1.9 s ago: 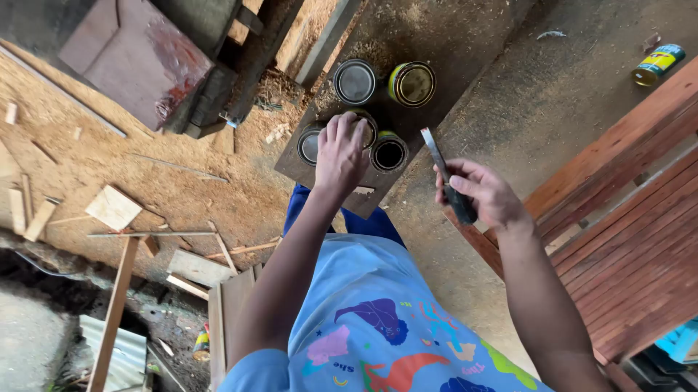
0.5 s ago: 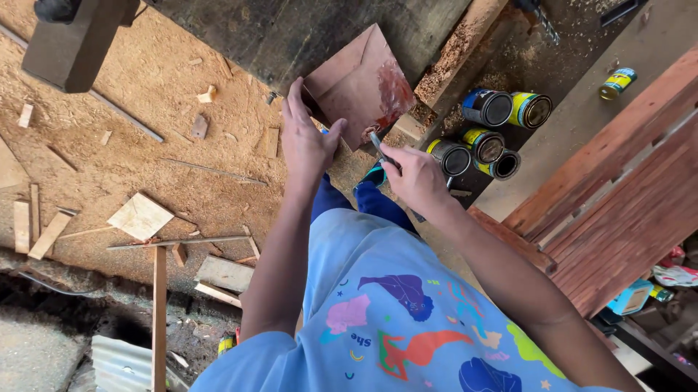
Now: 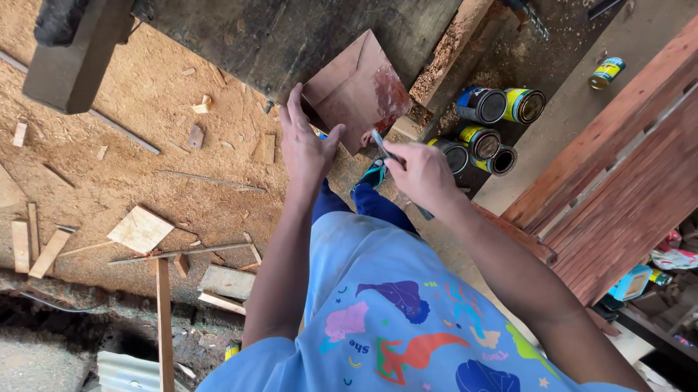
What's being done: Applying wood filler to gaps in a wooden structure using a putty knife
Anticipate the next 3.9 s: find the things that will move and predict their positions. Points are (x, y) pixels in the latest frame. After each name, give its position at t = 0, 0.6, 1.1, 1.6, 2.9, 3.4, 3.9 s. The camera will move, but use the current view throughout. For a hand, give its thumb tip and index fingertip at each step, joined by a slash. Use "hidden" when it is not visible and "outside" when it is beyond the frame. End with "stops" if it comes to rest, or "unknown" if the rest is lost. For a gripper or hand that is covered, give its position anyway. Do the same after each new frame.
right hand: (388, 161)/(381, 145) (384, 170)/(379, 160) (389, 169)/(380, 159) (391, 156)/(386, 144) (393, 159)/(382, 150) (388, 166)/(380, 159) (389, 163)/(385, 157)

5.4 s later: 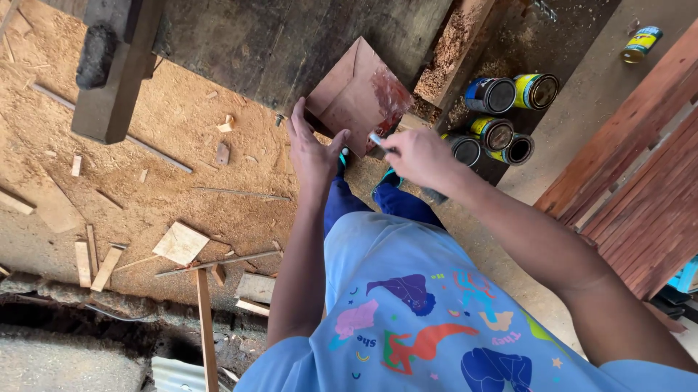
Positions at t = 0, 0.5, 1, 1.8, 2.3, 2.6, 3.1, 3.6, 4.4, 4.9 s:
black-handled putty knife: (394, 154) (403, 163) (406, 156) (399, 157) (403, 159) (411, 177) (421, 179) (410, 155) (465, 192) (490, 197)
square wooden board with filler: (359, 96) (358, 95) (357, 93) (358, 98) (362, 97) (358, 95) (361, 95) (360, 97) (385, 108) (437, 111)
left hand: (348, 134)/(300, 98) (349, 134)/(301, 98) (349, 133)/(301, 98) (348, 137)/(301, 105) (351, 136)/(304, 108) (350, 136)/(297, 112) (352, 132)/(305, 113) (351, 134)/(314, 118) (364, 138)/(343, 126) (406, 137)/(393, 126)
right hand: (392, 159)/(383, 156) (401, 159)/(395, 157) (402, 153)/(396, 148) (397, 158)/(388, 155) (397, 161)/(389, 153) (397, 166)/(390, 158) (405, 170)/(397, 162) (412, 153)/(401, 144) (447, 174)/(434, 157) (483, 184)/(480, 162)

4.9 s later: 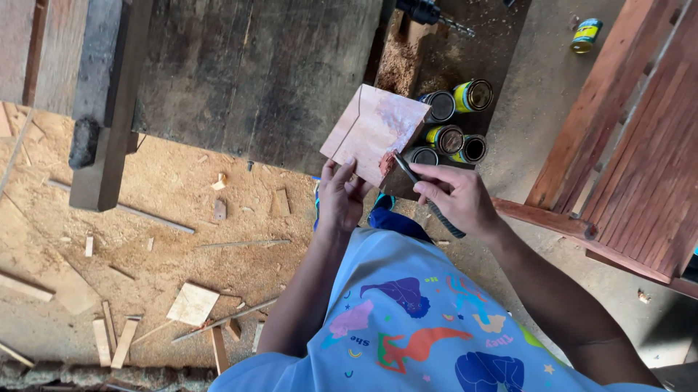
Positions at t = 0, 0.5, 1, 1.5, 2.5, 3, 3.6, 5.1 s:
black-handled putty knife: (428, 196) (440, 202) (441, 192) (448, 197) (567, 321) (535, 365) (522, 352) (666, 349)
square wooden board with filler: (375, 133) (402, 134) (389, 125) (413, 139) (566, 193) (597, 226) (621, 182) outside
left hand: (352, 160)/(342, 154) (375, 160)/(369, 159) (369, 159)/(344, 145) (386, 163)/(375, 156) (536, 215)/(527, 223) (581, 227)/(578, 226) (612, 177)/(606, 180) outside
right hand: (418, 186)/(412, 168) (431, 203)/(426, 194) (445, 202)/(438, 186) (448, 202)/(441, 179) (564, 303)/(561, 292) (545, 351)/(537, 346) (531, 341)/(523, 343) (672, 339)/(666, 334)

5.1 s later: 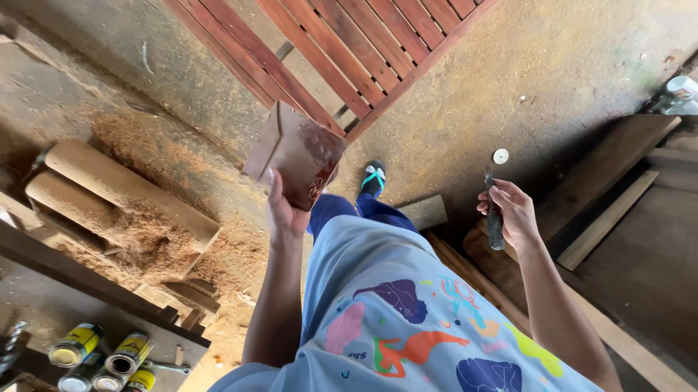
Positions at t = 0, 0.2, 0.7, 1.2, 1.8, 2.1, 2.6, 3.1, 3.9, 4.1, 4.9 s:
black-handled putty knife: (493, 212) (502, 193) (489, 71) (452, 37) (471, 51) (454, 69) (448, 83) (480, 96) (436, 91) (435, 94) (439, 97)
square wooden board with filler: (296, 154) (317, 131) (367, 38) (386, 37) (415, 90) (407, 91) (403, 110) (409, 128) (399, 123) stops
left hand: (270, 166)/(286, 155) (300, 142)/(310, 135) (358, 48)/(354, 49) (378, 49)/(377, 48) (411, 99)/(413, 93) (404, 103)/(405, 99) (398, 120)/(397, 120) (407, 141)/(407, 138) (403, 135)/(401, 136) (406, 128)/(401, 129) (399, 134)/(398, 137)
right hand: (490, 189)/(488, 182) (498, 169)/(494, 161) (484, 76)/(481, 65) (456, 36)/(446, 34) (464, 60)/(458, 55) (451, 75)/(444, 72) (446, 87)/(439, 86) (465, 97)/(460, 105) (436, 94)/(425, 94) (432, 99)/(422, 98) (441, 100)/(430, 102)

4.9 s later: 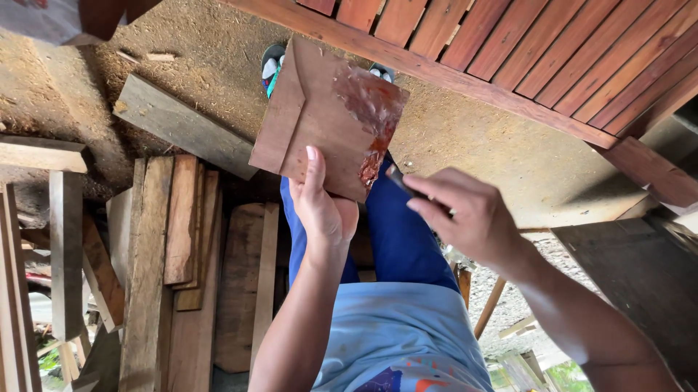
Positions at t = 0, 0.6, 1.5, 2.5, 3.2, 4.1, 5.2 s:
black-handled putty knife: (419, 194) (413, 206) outside hidden hidden hidden hidden
square wooden board with filler: (329, 119) (336, 123) (206, 299) hidden hidden hidden hidden
left hand: (307, 143)/(300, 133) (315, 141)/(312, 135) (161, 318)/(197, 274) unknown
right hand: (415, 199)/(403, 178) (410, 214)/(398, 194) outside unknown

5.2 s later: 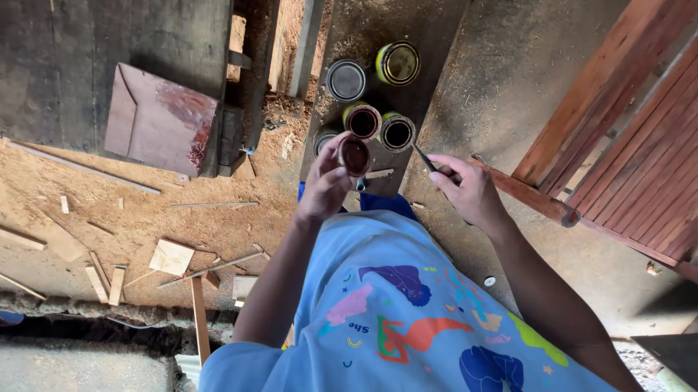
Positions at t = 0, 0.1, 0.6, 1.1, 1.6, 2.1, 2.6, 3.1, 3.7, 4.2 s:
black-handled putty knife: (438, 174) (427, 177) (383, 192) (373, 135) (389, 155) (385, 150) (417, 158) (377, 134) (385, 147) (390, 151)
round metal can lid: (353, 156) (351, 171) (343, 188) (355, 196) (341, 202) (341, 200) (353, 183) (367, 173) stops
left hand: (346, 169)/(348, 132) (335, 186)/(350, 146) (328, 204)/(343, 163) (357, 209)/(352, 176) (346, 213)/(339, 183) (346, 212)/(339, 183) (362, 199)/(347, 163) (376, 187)/(355, 143) stops
right hand: (433, 176)/(428, 159) (416, 183)/(413, 163) (385, 198)/(369, 181) (377, 145)/(370, 132) (370, 135)/(366, 127) (366, 139)/(362, 133) (401, 152)/(390, 141) (386, 143)/(375, 132) (371, 134)/(368, 121) (376, 137)/(369, 127)

